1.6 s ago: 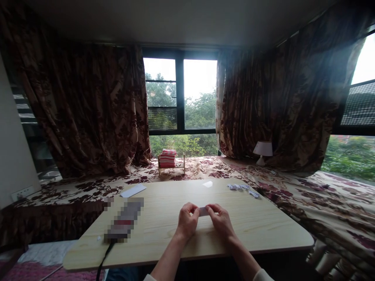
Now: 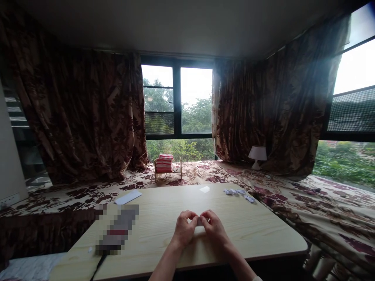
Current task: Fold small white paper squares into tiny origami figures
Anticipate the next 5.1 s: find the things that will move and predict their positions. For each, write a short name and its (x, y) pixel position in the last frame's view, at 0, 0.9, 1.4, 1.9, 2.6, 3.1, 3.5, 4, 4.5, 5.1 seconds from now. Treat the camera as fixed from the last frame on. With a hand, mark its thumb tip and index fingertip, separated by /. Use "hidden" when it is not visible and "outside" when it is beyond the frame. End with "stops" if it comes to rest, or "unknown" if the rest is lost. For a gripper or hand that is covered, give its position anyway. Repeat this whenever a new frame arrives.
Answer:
small white paper sheet: (199, 221) (199, 217) (200, 217) (199, 217) (200, 217) (200, 218) (201, 219) (197, 213) stops
right hand: (201, 216)/(200, 220) (206, 210)/(204, 210) (203, 213)/(200, 217) (202, 212)/(201, 216) (203, 213)/(201, 215) (202, 214)/(200, 216) (203, 213)/(202, 216) (208, 211)/(205, 209) (202, 210)/(201, 212) (202, 210)/(201, 213)

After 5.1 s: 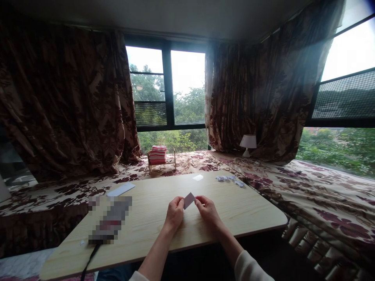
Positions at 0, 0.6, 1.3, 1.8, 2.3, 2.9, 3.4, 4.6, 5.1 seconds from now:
small white paper sheet: (189, 201) (192, 202) (193, 201) (190, 201) (190, 201) (187, 197) (184, 196) (191, 204) (192, 222)
left hand: (185, 199)/(187, 204) (190, 203)/(190, 197) (192, 201)/(195, 201) (189, 198)/(190, 208) (189, 199)/(190, 208) (179, 196)/(180, 204) (182, 196)/(183, 202) (187, 198)/(190, 205) (188, 212)/(191, 218)
right hand: (193, 198)/(193, 200) (193, 198)/(194, 203) (195, 198)/(194, 199) (196, 201)/(198, 200) (193, 199)/(197, 208) (200, 196)/(200, 198) (188, 207)/(182, 199) (196, 195)/(193, 196) (195, 210)/(195, 213)

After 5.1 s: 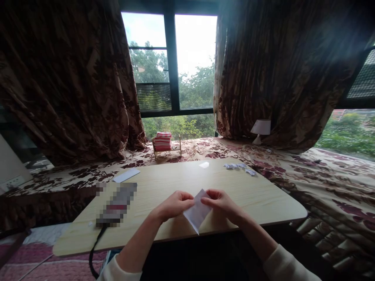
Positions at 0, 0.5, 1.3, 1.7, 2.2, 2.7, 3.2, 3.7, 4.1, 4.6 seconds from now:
small white paper sheet: (197, 211) (198, 213) (199, 215) (199, 217) (199, 218) (198, 217) (198, 218) (197, 218) (197, 218) (195, 217)
left hand: (194, 202)/(196, 207) (196, 228)/(199, 216) (197, 230)/(198, 219) (199, 230)/(199, 220) (199, 230)/(201, 219) (199, 229)/(200, 220) (198, 229)/(201, 220) (198, 229)/(200, 222) (197, 229)/(200, 220) (191, 219)/(194, 209)
right hand: (202, 199)/(201, 201) (203, 204)/(205, 207) (205, 202)/(202, 204) (204, 206)/(199, 208) (202, 212)/(199, 214) (203, 215)/(199, 217) (203, 217)/(199, 219) (203, 216)/(202, 222) (204, 218)/(202, 225) (204, 221)/(198, 221)

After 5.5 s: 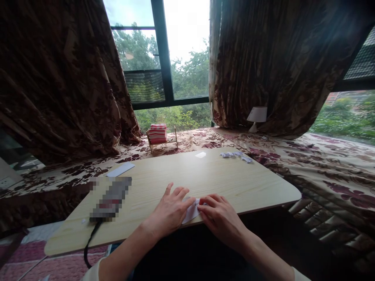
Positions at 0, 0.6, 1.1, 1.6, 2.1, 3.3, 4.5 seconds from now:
right hand: (202, 212)/(195, 211) (201, 211)/(195, 212) (201, 211)/(195, 213) (202, 211)/(195, 212) (201, 210)/(195, 213) (199, 212)/(192, 213) (207, 221)/(192, 209)

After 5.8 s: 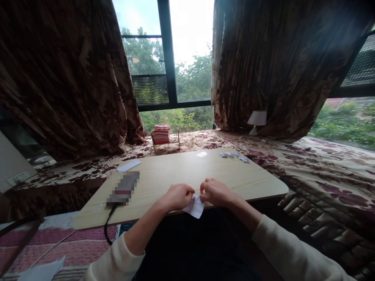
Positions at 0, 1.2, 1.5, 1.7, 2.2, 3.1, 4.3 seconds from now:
small white paper sheet: (195, 205) (188, 183) (190, 185) (189, 187) stops
left hand: (192, 196)/(195, 199) (184, 176)/(188, 184) (187, 178)/(189, 183) (189, 180)/(189, 186) (188, 180)/(187, 187) (189, 180)/(189, 189) (191, 188)/(191, 190)
right hand: (201, 198)/(201, 194) (195, 175)/(192, 180) (193, 177)/(190, 181) (191, 179)/(189, 182) (191, 183)/(188, 184) (192, 180)/(192, 185) (192, 179)/(192, 185)

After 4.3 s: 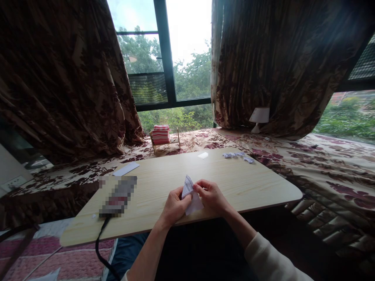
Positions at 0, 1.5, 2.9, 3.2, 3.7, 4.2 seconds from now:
small white paper sheet: (191, 197) (194, 199) (197, 201) (193, 193) (192, 196) (191, 200)
left hand: (193, 195)/(193, 198) (196, 192)/(195, 200) (196, 190)/(196, 200) (191, 186)/(194, 189) (188, 185)/(189, 190) (189, 185)/(188, 191)
right hand: (194, 185)/(194, 192) (194, 183)/(193, 188) (202, 175)/(199, 181) (198, 178)/(195, 181) (191, 184)/(189, 187) (189, 186)/(188, 187)

